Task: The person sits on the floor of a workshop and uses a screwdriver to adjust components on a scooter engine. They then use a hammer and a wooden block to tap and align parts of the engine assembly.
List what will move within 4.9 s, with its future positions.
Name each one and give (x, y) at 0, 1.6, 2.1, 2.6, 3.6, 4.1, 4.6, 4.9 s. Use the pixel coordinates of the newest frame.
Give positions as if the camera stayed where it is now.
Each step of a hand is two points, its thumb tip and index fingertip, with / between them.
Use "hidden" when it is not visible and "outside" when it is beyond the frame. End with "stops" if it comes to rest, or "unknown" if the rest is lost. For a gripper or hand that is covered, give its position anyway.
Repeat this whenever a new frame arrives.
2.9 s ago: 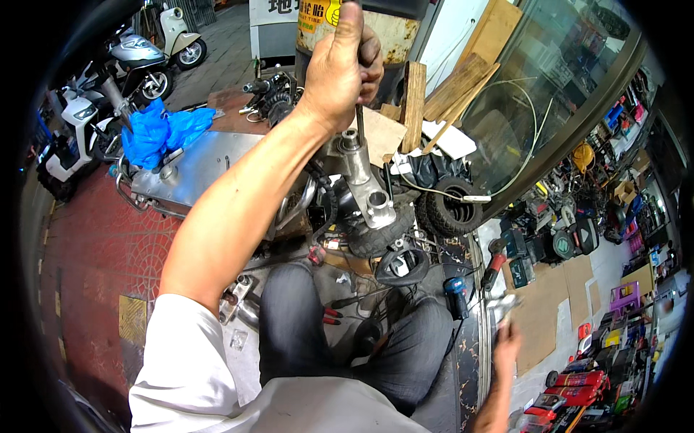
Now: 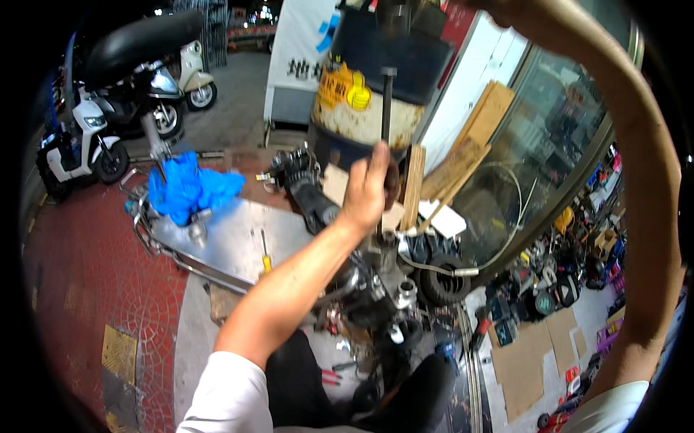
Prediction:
long steel rod: (385, 152) (404, 173) (394, 165) (396, 149) (402, 153) (378, 177) (396, 175) (398, 149)
wooden-handled ball-peen hammer: (412, 13) hidden hidden hidden (478, 97) (478, 75) (477, 47) (475, 26)
left hand: (377, 143)/(387, 181) (396, 121)/(398, 159) (390, 123)/(395, 163) (400, 134)/(400, 174) (408, 140)/(404, 174) (381, 137)/(389, 180) (391, 147)/(392, 187) (395, 155)/(398, 194)

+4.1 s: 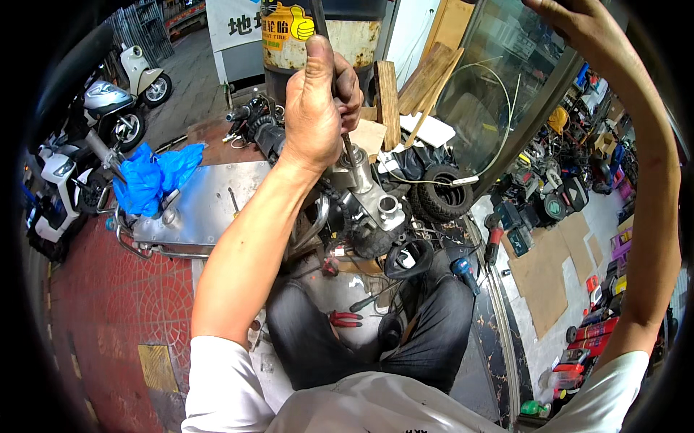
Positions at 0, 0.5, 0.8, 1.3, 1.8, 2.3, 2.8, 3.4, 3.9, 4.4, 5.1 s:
long steel rod: (333, 84) (357, 79) (357, 52) (351, 60) (340, 66) (172, 190) (225, 207) (231, 296) (227, 275) (224, 281) (225, 284)
wooden-handled ball-peen hammer: outside outside outside outside (480, 217) (420, 268) (421, 268) (424, 272) stops
left hand: (318, 37)/(351, 86) (338, 47)/(361, 95) (350, 57)/(371, 103) (336, 52)/(361, 99) (363, 45)/(360, 86) (197, 184)/(199, 192) (229, 215)/(220, 212) (211, 278)/(214, 281) (229, 259)/(232, 259) (221, 262)/(224, 260) (217, 264)/(226, 263)
right hand: outside/(554, 18) outside unknown

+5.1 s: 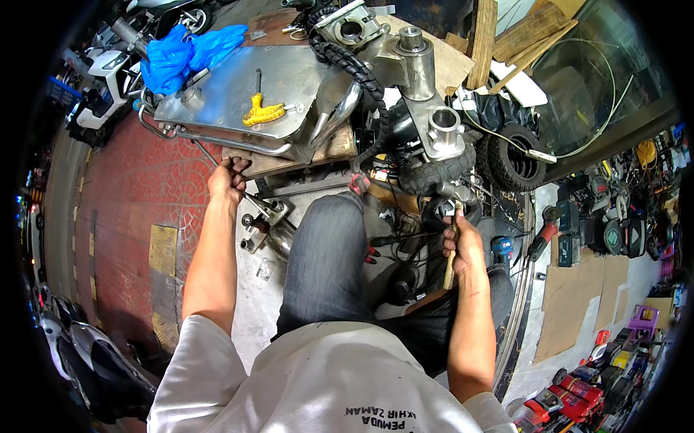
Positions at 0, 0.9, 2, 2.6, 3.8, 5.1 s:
long steel rod: (230, 180) (224, 282) hidden hidden hidden hidden
wooden-handled ball-peen hammer: (454, 233) (448, 231) (432, 211) (401, 169) (402, 161) (403, 192)
left hand: (227, 157)/(235, 157) (218, 270)/(226, 272) (219, 218)/(223, 223) (399, 15)/(373, 19) (397, 27)/(378, 24) (383, 56)/(385, 37)
right hand: (460, 210)/(445, 220) (449, 208)/(436, 221) (430, 193)/(422, 195) (419, 146)/(393, 151) (408, 134)/(391, 154) (421, 138)/(403, 156)

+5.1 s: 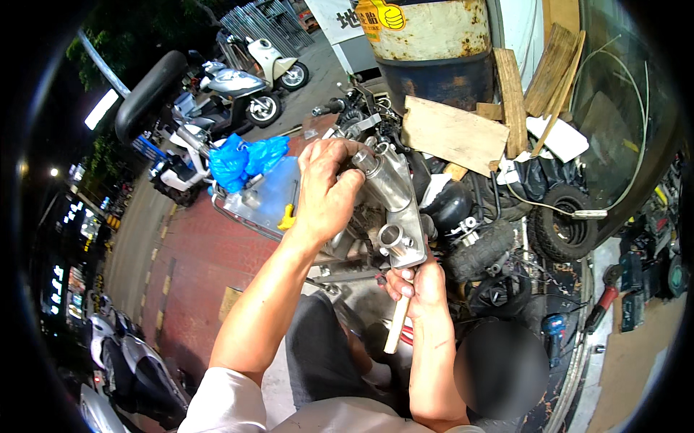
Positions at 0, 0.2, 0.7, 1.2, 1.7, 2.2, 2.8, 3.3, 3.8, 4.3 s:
long steel rod: hidden hidden hidden hidden hidden (307, 354) (317, 353) (317, 361) (226, 330) (130, 101)
wooden-handled ball-peen hammer: (408, 288) (411, 295) (361, 328) (339, 343) (317, 331) (312, 318) (342, 298) (363, 295) (379, 331) (467, 377)
left hand: (357, 178)/(362, 155) (354, 175)/(362, 153) (333, 153)/(336, 138) (274, 205)/(272, 199) (263, 204)/(265, 197) (247, 248)/(252, 260) (335, 364)/(332, 365) (328, 376)/(327, 377) (238, 323)/(248, 329) (118, 100)/(141, 76)
right hand: (427, 235)/(406, 256) (441, 235)/(421, 256) (473, 244)/(459, 260) (493, 248)/(478, 260) (494, 246)/(480, 260) (501, 247)/(486, 263) (500, 270)/(489, 285) (478, 269)/(469, 288) (471, 257)/(462, 275) (504, 260)/(489, 274)

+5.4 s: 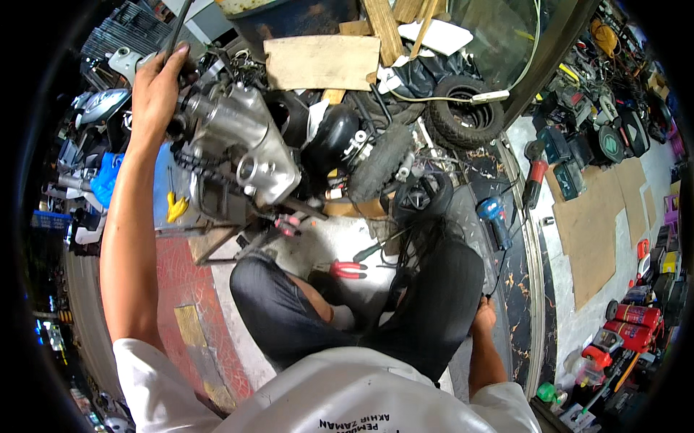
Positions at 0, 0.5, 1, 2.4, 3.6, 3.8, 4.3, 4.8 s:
long steel rod: (170, 49) outside (191, 34) outside hidden hidden hidden hidden
wooden-handled ball-peen hammer: (485, 303) (468, 301) stops
long wooden block with a reddish side: (383, 24) (383, 24) (381, 10) outside (302, 211) (325, 189) (310, 203) (321, 201)
left hand: (184, 45)/(188, 59) (193, 56)/(191, 78) (162, 76)/(160, 97) (185, 73)/(181, 94) (202, 46)/(196, 57) stops
right hand: (477, 302)/(483, 300) (453, 118)/(461, 120) (390, 43)/(404, 40) (417, 6)/(433, 2) (323, 226)/(327, 196) (339, 208)/(346, 180) (334, 220)/(336, 193) (341, 220)/(338, 201)

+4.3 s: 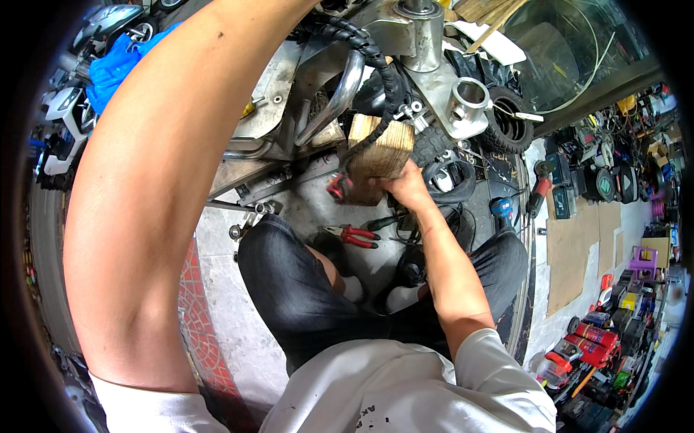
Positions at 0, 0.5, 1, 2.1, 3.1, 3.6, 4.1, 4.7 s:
long wooden block with a reddish side: (374, 157) (392, 154) (412, 170) (534, 395) (385, 244) (376, 238) (395, 233) (383, 235)
right hand: (374, 182)/(381, 155) (385, 183)/(383, 164) (379, 174)/(406, 132) (429, 231)/(452, 204) (394, 292)/(415, 281) (367, 274)/(382, 264) (401, 283)/(415, 273) (391, 288)/(403, 278)

